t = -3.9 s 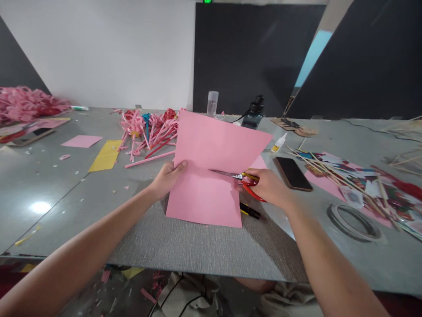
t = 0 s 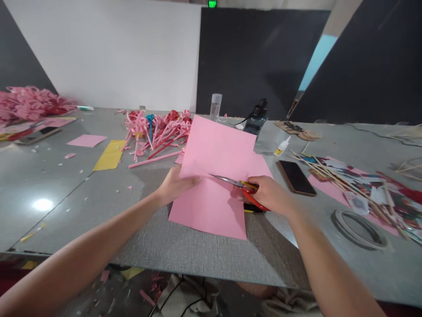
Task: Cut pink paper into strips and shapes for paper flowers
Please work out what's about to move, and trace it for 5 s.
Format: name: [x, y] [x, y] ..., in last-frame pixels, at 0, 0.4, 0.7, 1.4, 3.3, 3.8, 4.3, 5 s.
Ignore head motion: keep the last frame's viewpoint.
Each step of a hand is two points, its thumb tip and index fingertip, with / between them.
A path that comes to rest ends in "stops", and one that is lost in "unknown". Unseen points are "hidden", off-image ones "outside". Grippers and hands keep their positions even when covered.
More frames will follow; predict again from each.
red and yellow scissors: [241, 185] [241, 187] [241, 187] [241, 187] [241, 178] [243, 178] [250, 169] [244, 173]
pink paper sheet: [214, 178] [213, 181] [212, 182] [209, 190] [205, 134] [194, 156] [205, 168] [203, 174]
left hand: [202, 178]/[202, 175] [205, 182]/[207, 178] [205, 183]/[207, 180] [196, 168]/[186, 181] [192, 161]/[209, 145] [198, 179]/[206, 163] [206, 186]/[212, 180] [199, 176]/[198, 162]
right hand: [235, 196]/[244, 195] [238, 200]/[245, 194] [236, 199]/[241, 194] [243, 195]/[241, 193] [235, 184]/[243, 186] [239, 185]/[247, 189] [242, 175]/[241, 173] [247, 181]/[244, 178]

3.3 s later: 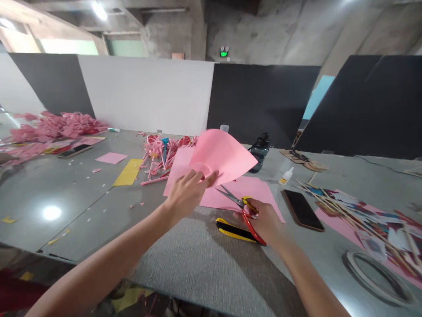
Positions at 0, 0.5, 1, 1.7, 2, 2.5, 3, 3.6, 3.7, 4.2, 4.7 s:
red and yellow scissors: [243, 205] [245, 206] [251, 197] [246, 201] [252, 199] [251, 198] [258, 208] [260, 213] [259, 212] [261, 212] [262, 215]
pink paper sheet: [211, 163] [200, 180] [210, 192] [208, 198] [208, 198] [202, 215] [199, 199] [203, 194] [204, 194] [206, 199] [206, 204]
left hand: [199, 185]/[214, 173] [203, 202]/[211, 187] [210, 210]/[216, 204] [203, 199]/[204, 185] [199, 187]/[189, 163] [201, 189]/[193, 194] [192, 182]/[189, 184] [193, 179]/[192, 177] [194, 180]/[192, 177] stops
right hand: [237, 211]/[245, 214] [240, 212]/[249, 217] [243, 203]/[243, 200] [248, 209]/[246, 205] [252, 206]/[249, 198] [249, 204]/[252, 200] [258, 218]/[254, 215] [256, 223]/[258, 221] [257, 223]/[258, 221] [259, 221]/[260, 221] [263, 225]/[265, 228]

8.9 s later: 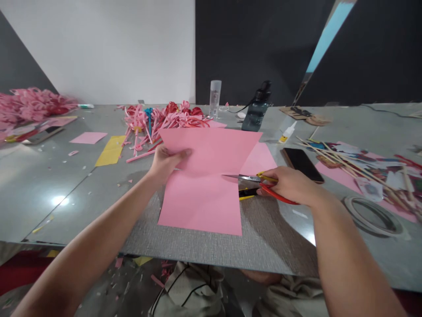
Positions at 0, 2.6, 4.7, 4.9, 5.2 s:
red and yellow scissors: [258, 180] hidden [242, 182] [242, 182] [244, 179]

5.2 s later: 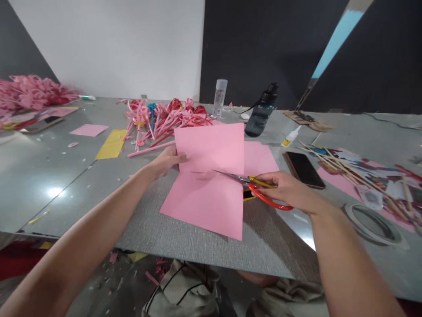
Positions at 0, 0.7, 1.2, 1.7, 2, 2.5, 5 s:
red and yellow scissors: [247, 180] [247, 183] [248, 183] [248, 184] [246, 183] [268, 159] [285, 164]
pink paper sheet: [208, 177] [207, 184] [208, 185] [207, 185] [208, 185] [207, 195] [196, 143]
left hand: [193, 157]/[194, 149] [200, 174]/[205, 154] [200, 176]/[208, 153] [200, 176]/[207, 153] [202, 175]/[208, 151] [198, 178]/[206, 158] [177, 150]/[180, 142]
right hand: [251, 190]/[242, 184] [254, 193]/[243, 184] [255, 193]/[244, 187] [255, 194]/[246, 188] [254, 192]/[245, 186] [266, 166]/[264, 166] [220, 193]/[217, 185]

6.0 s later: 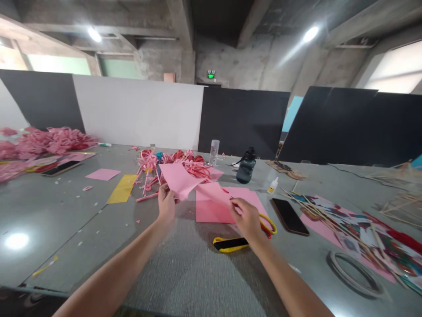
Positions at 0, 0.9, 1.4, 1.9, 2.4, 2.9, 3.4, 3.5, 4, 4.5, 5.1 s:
red and yellow scissors: [263, 224] [263, 224] [263, 224] [252, 216] [248, 213] [257, 203] [254, 205] [254, 205] [258, 209] stops
pink paper sheet: [181, 180] [191, 190] [191, 191] [193, 190] [187, 182] [210, 192] [226, 220] [225, 226] [218, 227] [210, 203] [223, 192]
pink paper half-sheet: [216, 195] [254, 189] [247, 193] stops
left hand: [177, 191]/[172, 186] [184, 197]/[181, 190] [185, 198]/[182, 190] [186, 198]/[183, 190] [185, 194]/[181, 188] [197, 202]/[195, 199] [197, 214]/[202, 209] [197, 214]/[203, 208] [198, 209]/[200, 204] [201, 206]/[198, 203] [178, 196]/[178, 184]
right hand: [232, 204]/[228, 205] [263, 193]/[260, 192] [260, 191]/[256, 191] [249, 217]/[250, 211] [245, 220]/[246, 207] [250, 206]/[256, 197] [250, 206]/[254, 197] [250, 207]/[254, 197] [234, 213]/[227, 203] [229, 203]/[229, 209] [236, 204]/[240, 211]

